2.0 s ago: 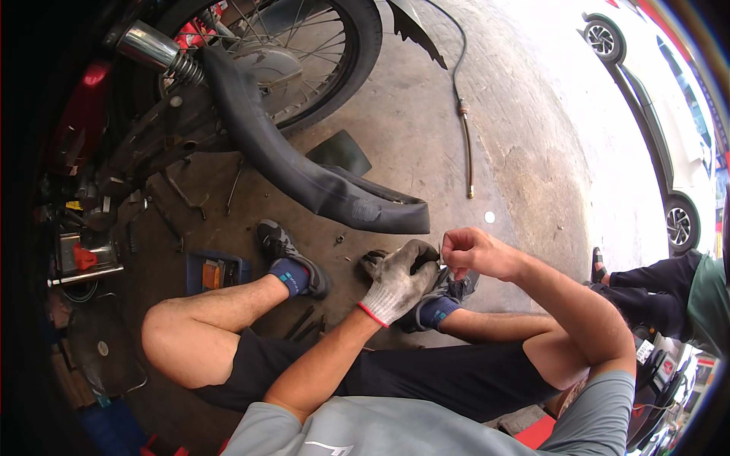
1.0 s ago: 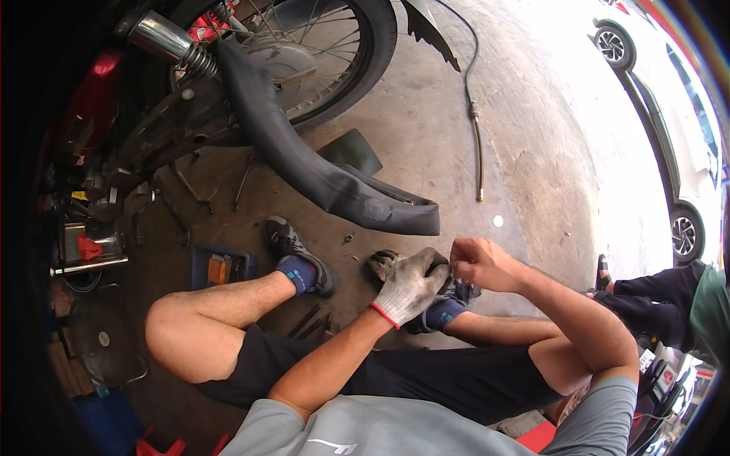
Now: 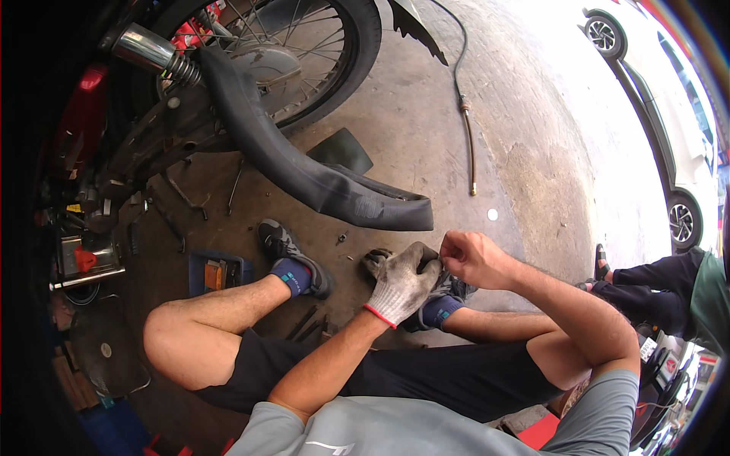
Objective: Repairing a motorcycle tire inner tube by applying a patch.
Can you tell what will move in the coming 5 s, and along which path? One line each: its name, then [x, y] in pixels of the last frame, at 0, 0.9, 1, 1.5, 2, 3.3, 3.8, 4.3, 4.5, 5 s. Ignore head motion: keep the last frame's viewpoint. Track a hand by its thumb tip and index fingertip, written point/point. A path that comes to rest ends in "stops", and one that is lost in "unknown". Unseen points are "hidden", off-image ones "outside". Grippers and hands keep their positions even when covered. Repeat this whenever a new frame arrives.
orange and black tire patch: [440, 258] [442, 259] [442, 257] [442, 253] [436, 244] [451, 231] [460, 218] stops
foil patch backing: hidden [449, 250] [449, 248] [483, 213] hidden hidden hidden hidden hidden hidden
left hand: [437, 261]/[430, 259] [436, 262]/[434, 263] [436, 261]/[434, 262] [433, 261]/[435, 262] [420, 251]/[431, 249] [399, 245]/[412, 248] [362, 214]/[368, 203] [367, 230]/[371, 220] [370, 230]/[374, 218] [370, 228]/[376, 214]
right hand: [451, 263]/[448, 258] [457, 249]/[459, 246] [459, 249]/[462, 243] [496, 210]/[497, 207] [474, 228]/[475, 215] [467, 228]/[469, 225] [476, 217]/[478, 212] stops

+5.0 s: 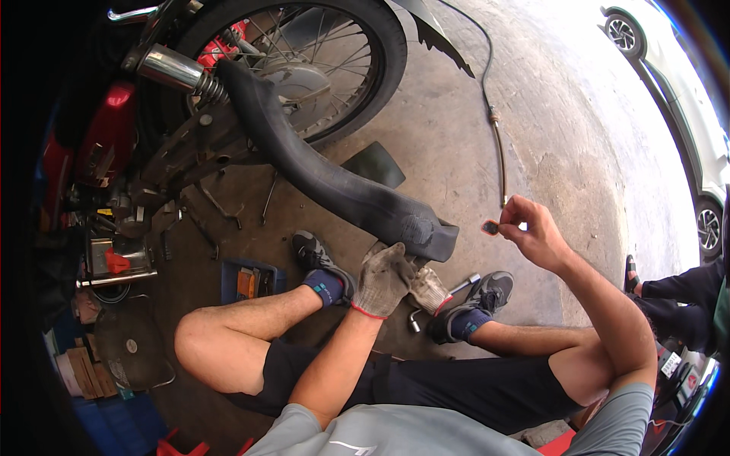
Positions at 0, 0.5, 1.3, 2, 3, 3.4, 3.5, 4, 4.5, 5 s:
orange and black tire patch: [490, 228] [490, 229] [487, 230] [477, 230] [428, 220] [430, 228] [426, 233] stops
right hand: [504, 229]/[508, 224] [503, 230]/[507, 225] [501, 230]/[505, 227] [489, 229]/[494, 225] [445, 219]/[446, 217] [445, 227]/[448, 224] [443, 231]/[445, 228] stops

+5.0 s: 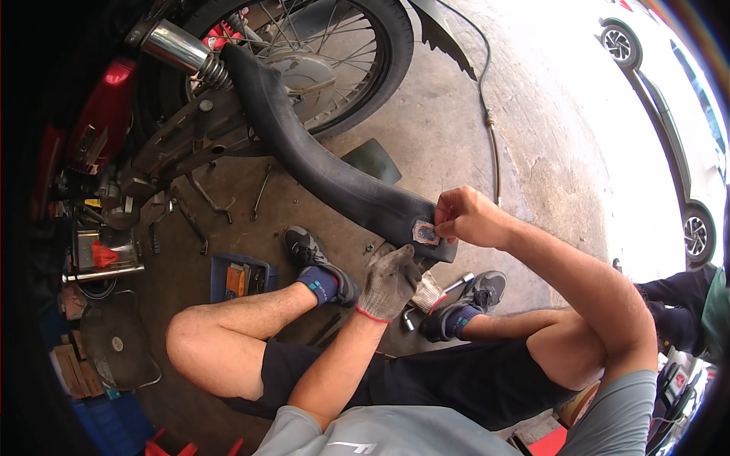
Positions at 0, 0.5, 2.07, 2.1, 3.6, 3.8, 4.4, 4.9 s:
black rubber inner tube: [331, 180] [331, 180] [332, 181] [332, 181] [325, 175] [323, 174] [346, 154] [327, 105]
orange and black tire patch: [425, 233] [425, 232] [422, 232] [422, 232] [413, 243] [420, 236] [452, 223] [437, 224]
left hand: [408, 245]/[418, 229] [413, 249]/[419, 232] [412, 250]/[420, 232] [409, 249]/[420, 232] [406, 228]/[405, 223] [417, 236]/[413, 225] [444, 231]/[436, 222] [430, 219]/[422, 208]
right hand: [442, 232]/[443, 229] [442, 231]/[444, 230] [421, 236]/[434, 212] [421, 235]/[434, 212] [423, 246]/[431, 233] [426, 237]/[436, 229] [384, 158]/[379, 126] [256, 34]/[273, 28]

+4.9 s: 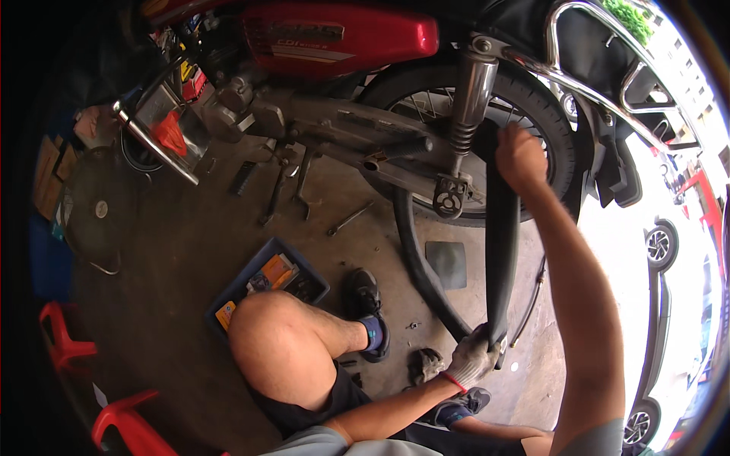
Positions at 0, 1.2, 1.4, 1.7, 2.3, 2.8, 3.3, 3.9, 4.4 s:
black rubber inner tube: [502, 228] [515, 275] [508, 269] [512, 270] [498, 267] [481, 277] [481, 271] [486, 251] [477, 262]
orange and black tire patch: [503, 344] hidden hidden [451, 313] [457, 291] hidden hidden hidden hidden
left hand: [501, 339]/[498, 329] [465, 339]/[467, 332] [462, 324]/[461, 326] [461, 300]/[454, 305] [443, 307]/[442, 286] [416, 280]/[413, 276] [427, 282]/[441, 279] [426, 282]/[443, 275] [434, 276]/[442, 273]
right hand: [499, 130]/[506, 136] [540, 284]/[537, 285] [482, 328]/[480, 319] [464, 316]/[466, 299] [456, 292]/[459, 291] [460, 280]/[456, 279] [449, 288]/[450, 287] [459, 273]/[458, 271] [451, 292]/[451, 281]

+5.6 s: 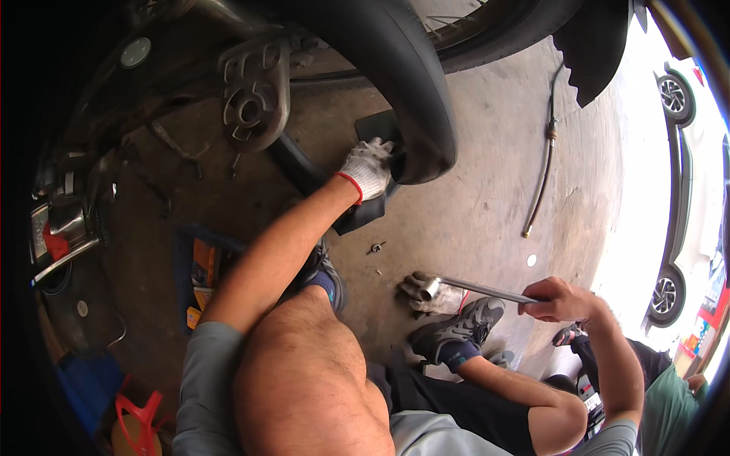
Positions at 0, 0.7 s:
black rubber inner tube: [425, 131] [437, 91]
L-shaped metal socket wrench: [476, 288] [457, 163]
left hand: [387, 167]/[392, 152] [397, 167]/[408, 145]
right hand: [523, 312]/[523, 316] [469, 210]/[466, 222]

